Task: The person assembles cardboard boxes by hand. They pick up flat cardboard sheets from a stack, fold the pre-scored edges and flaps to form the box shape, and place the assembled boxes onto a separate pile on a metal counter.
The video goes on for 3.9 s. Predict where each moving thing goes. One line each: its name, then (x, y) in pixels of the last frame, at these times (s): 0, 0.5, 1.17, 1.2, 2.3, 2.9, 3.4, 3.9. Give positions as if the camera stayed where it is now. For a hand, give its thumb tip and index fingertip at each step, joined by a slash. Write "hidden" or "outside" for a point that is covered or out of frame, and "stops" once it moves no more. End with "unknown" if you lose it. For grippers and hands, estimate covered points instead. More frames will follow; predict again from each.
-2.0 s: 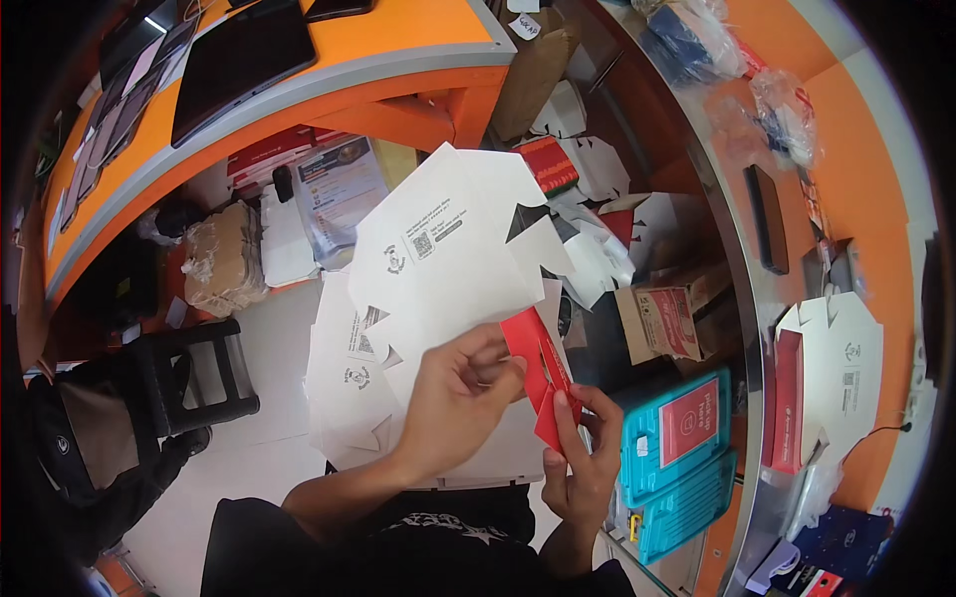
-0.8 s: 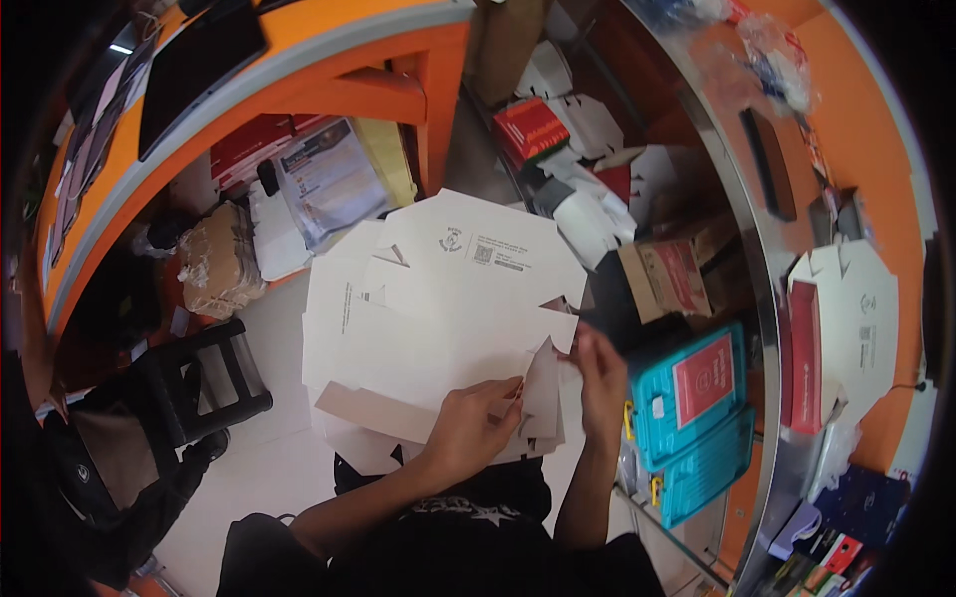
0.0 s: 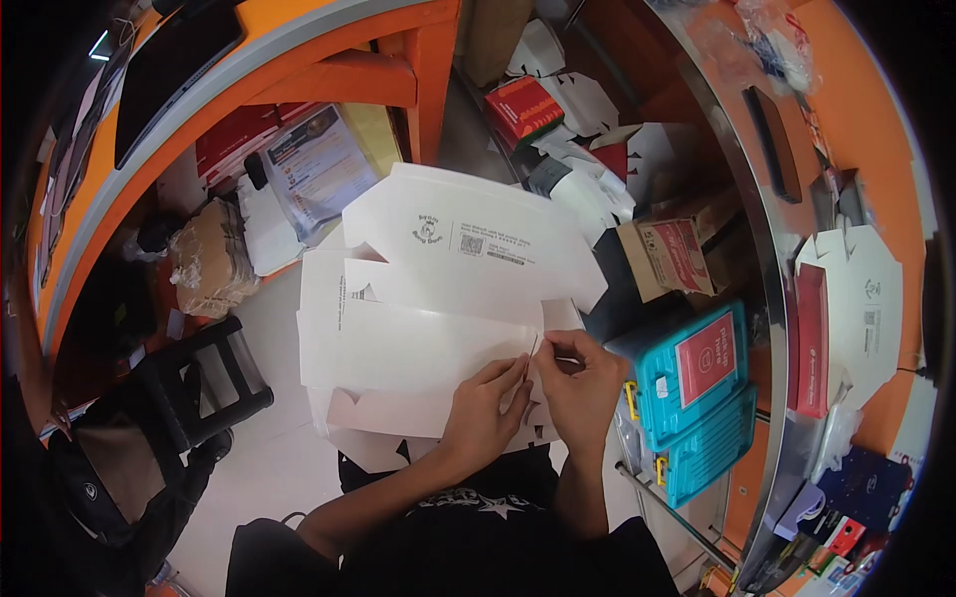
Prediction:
red and white cardboard box blank: (460, 306) (454, 318) (499, 267) (533, 238) (842, 311) (845, 317) stops
red and white cardboard box blank: (372, 360) (372, 360) (372, 360) (372, 360) (372, 360) (372, 360) (430, 334) (424, 320)
left hand: (526, 386)/(526, 354) (521, 393)/(529, 353) (538, 333)/(532, 292) (577, 325)/(571, 274) (830, 377)/(816, 362) (828, 431)/(813, 389) (340, 304)/(287, 271) (349, 324)/(302, 284)
right hand: (541, 347)/(544, 340) (518, 370)/(525, 358) (636, 435)/(651, 391) (682, 439)/(701, 403) (816, 412)/(809, 388) (790, 400)/(797, 390) (566, 343)/(599, 310) (528, 308)/(564, 266)

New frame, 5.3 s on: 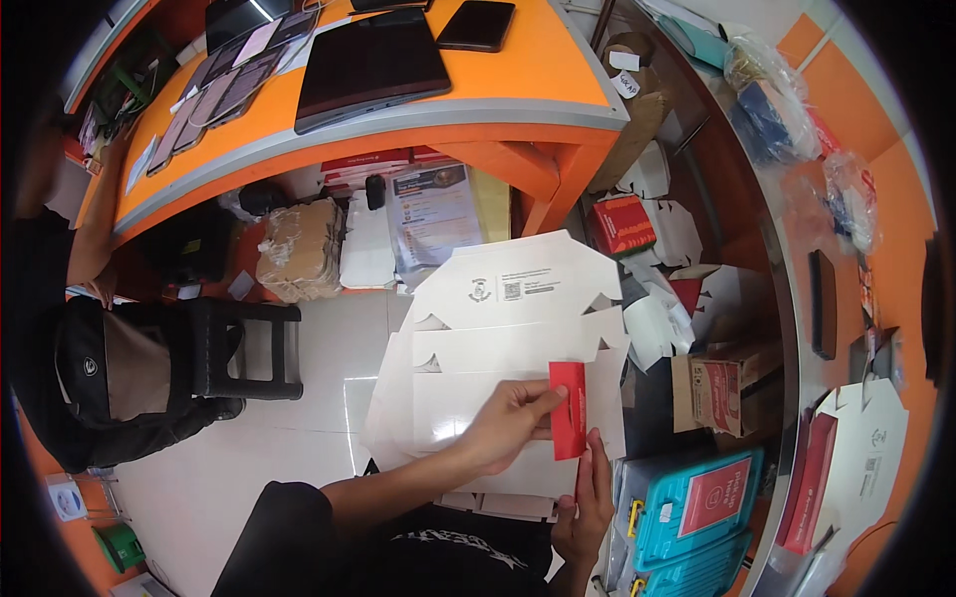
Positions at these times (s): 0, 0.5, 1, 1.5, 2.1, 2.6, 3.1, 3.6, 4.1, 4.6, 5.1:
red and white cardboard box blank: (511, 358) (524, 360) (513, 372) (524, 389) (515, 393) (514, 400) (530, 404) (683, 411) (871, 460) (849, 454) (852, 472)
left hand: (564, 391)/(581, 397) (584, 431)/(596, 430) (581, 482)/(581, 429) (566, 483)/(569, 449) (569, 480)/(579, 441) (559, 488)/(579, 451) (573, 492)/(588, 458) (677, 464)/(695, 442) (822, 549)/(832, 512) (795, 552)/(801, 505) (799, 560)/(826, 511)
right hand: (561, 489)/(582, 447) (560, 463)/(601, 430) (618, 464)/(582, 427) (615, 413)/(624, 402) (593, 438)/(596, 435) (579, 448)/(585, 444) (582, 460)/(589, 445) (668, 477)/(715, 464) (851, 506)/(852, 503) (812, 537)/(809, 514) (817, 538)/(819, 508)

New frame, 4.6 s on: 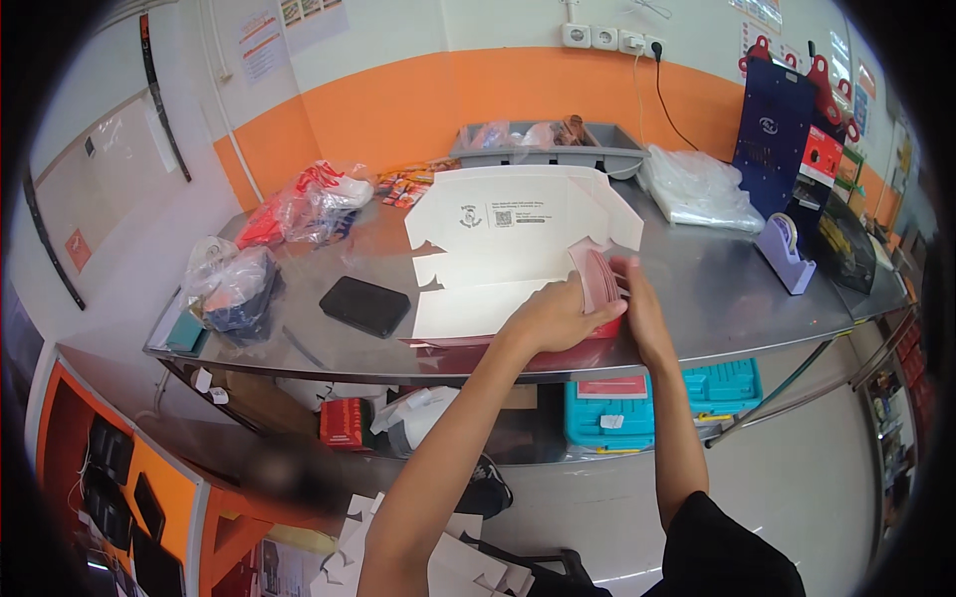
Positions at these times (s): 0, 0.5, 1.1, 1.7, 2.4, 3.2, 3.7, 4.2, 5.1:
red and white cardboard box blank: (515, 257) (523, 260) (506, 281) stops
red and white cardboard box blank: (418, 564) (418, 564) (427, 595) (432, 584) (426, 583) (388, 575) (376, 565) (391, 568) (427, 571)
left hand: (628, 314)/(583, 304) (630, 318)/(573, 286) outside outside outside (378, 574)/(394, 564) (387, 580)/(403, 567) (417, 584)/(415, 571) (461, 573)/(454, 561)
right hand: (633, 265)/(611, 270) (629, 264)/(601, 261) (440, 541)/(432, 507) (448, 540)/(432, 507) (447, 528)/(430, 488) outside (438, 596)/(402, 577) (442, 594)/(410, 565) (420, 551)/(424, 547)

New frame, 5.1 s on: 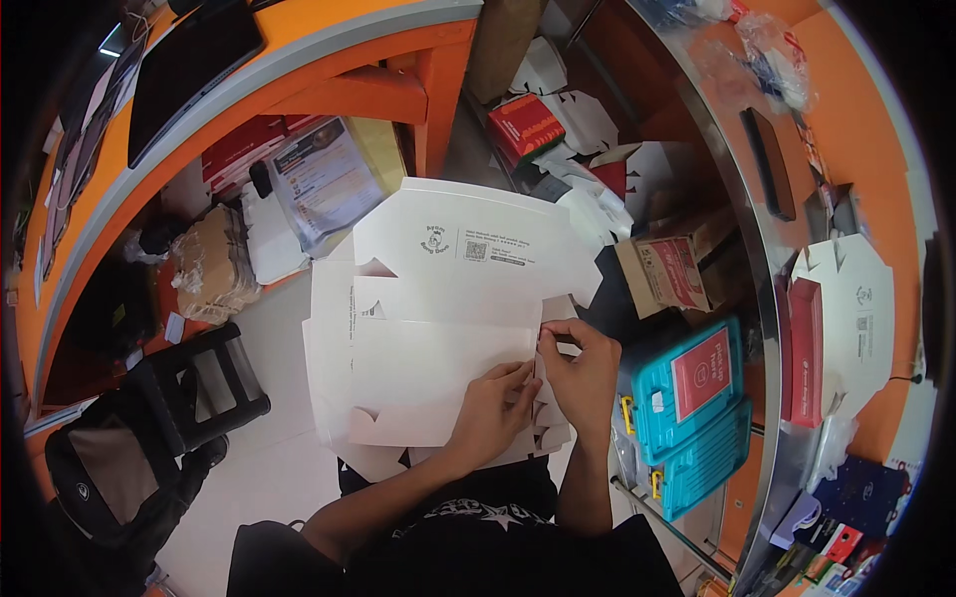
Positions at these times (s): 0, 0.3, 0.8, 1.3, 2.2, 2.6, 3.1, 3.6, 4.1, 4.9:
red and white cardboard box blank: (463, 316) (459, 320) (460, 325) (459, 339) (604, 236) (869, 313) (830, 299) (827, 313) (826, 313) (835, 326)
left hand: (536, 383)/(533, 361) (533, 380)/(531, 361) (533, 384)/(535, 365) (532, 387)/(535, 368) (654, 387)/(658, 319) (887, 397)/(890, 395) (832, 370)/(837, 355) (833, 397)/(807, 384) (817, 396)/(801, 378) (496, 273)/(464, 226)
right hand: (548, 331)/(547, 328) (544, 332)/(547, 331) (541, 354)/(540, 352) (538, 363)/(539, 362) outside outside (834, 425)/(832, 412) (814, 400)/(809, 380) (817, 399)/(809, 380) (703, 401)/(712, 381)

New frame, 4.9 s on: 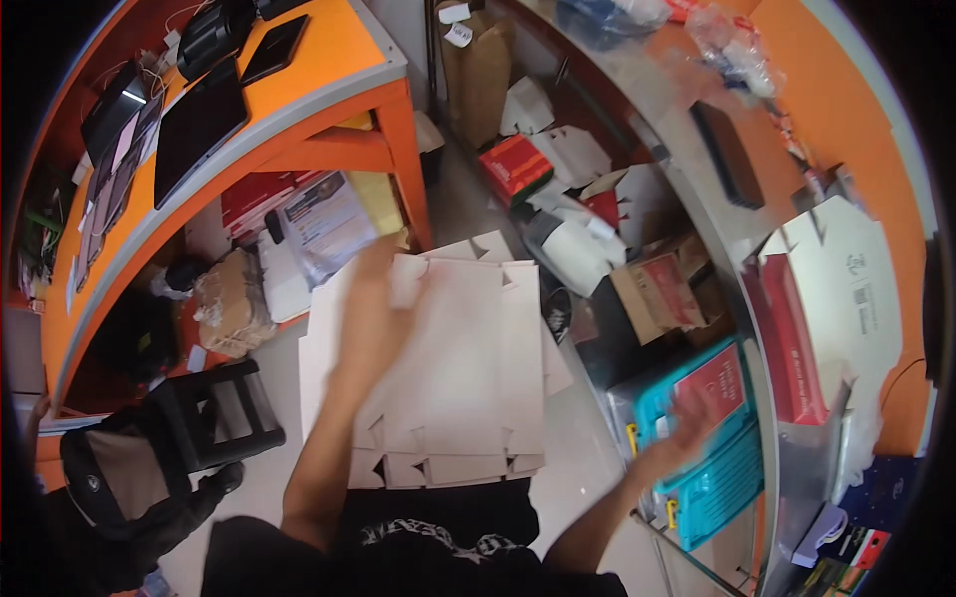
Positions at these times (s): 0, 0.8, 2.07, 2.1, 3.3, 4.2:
red and white cardboard box blank: (433, 355) (387, 340) (392, 314) (393, 314) (414, 354) (418, 358)
left hand: (446, 296)/(417, 257) (275, 341)/(267, 318) (459, 365)/(478, 361) (460, 365)/(480, 361) (477, 410)/(482, 395) (488, 414)/(489, 392)
right hand: (682, 410)/(693, 389) (533, 348)/(552, 300) (463, 424)/(474, 363) (463, 423)/(476, 363) (517, 375)/(518, 356) (487, 380)/(491, 367)

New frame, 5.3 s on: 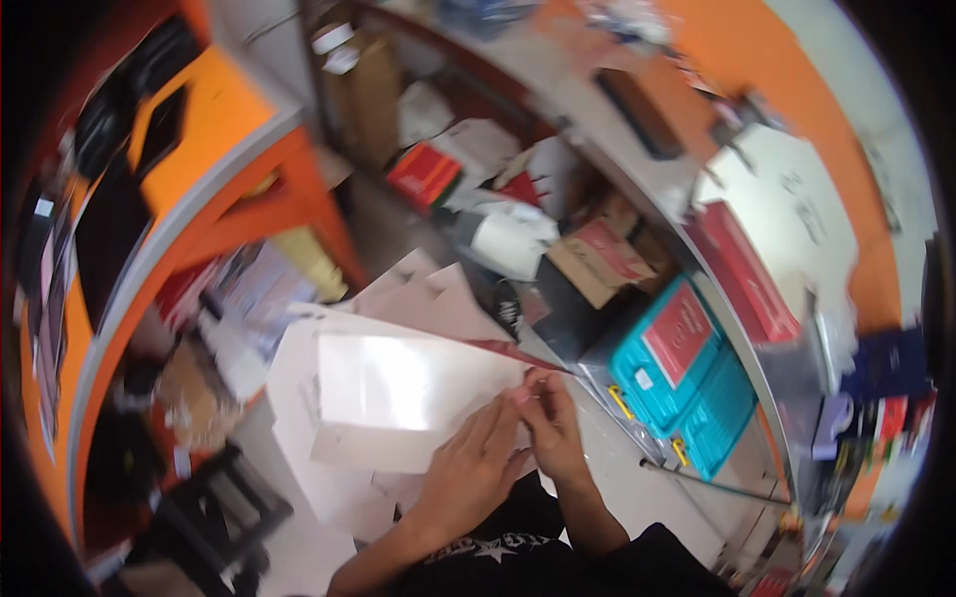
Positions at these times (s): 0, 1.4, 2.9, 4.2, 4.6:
red and white cardboard box blank: (418, 381) (759, 222) (766, 236) stops
red and white cardboard box blank: hidden (424, 388) (357, 398) (367, 345) (376, 376)
left hand: (521, 450)/(511, 399) (738, 343)/(765, 303) (259, 442)/(209, 393) (448, 414)/(464, 396) (483, 431)/(463, 395)
right hand: (516, 396)/(522, 389) (771, 296)/(787, 287) (491, 343)/(489, 295) (454, 436)/(467, 376) (473, 442)/(454, 382)

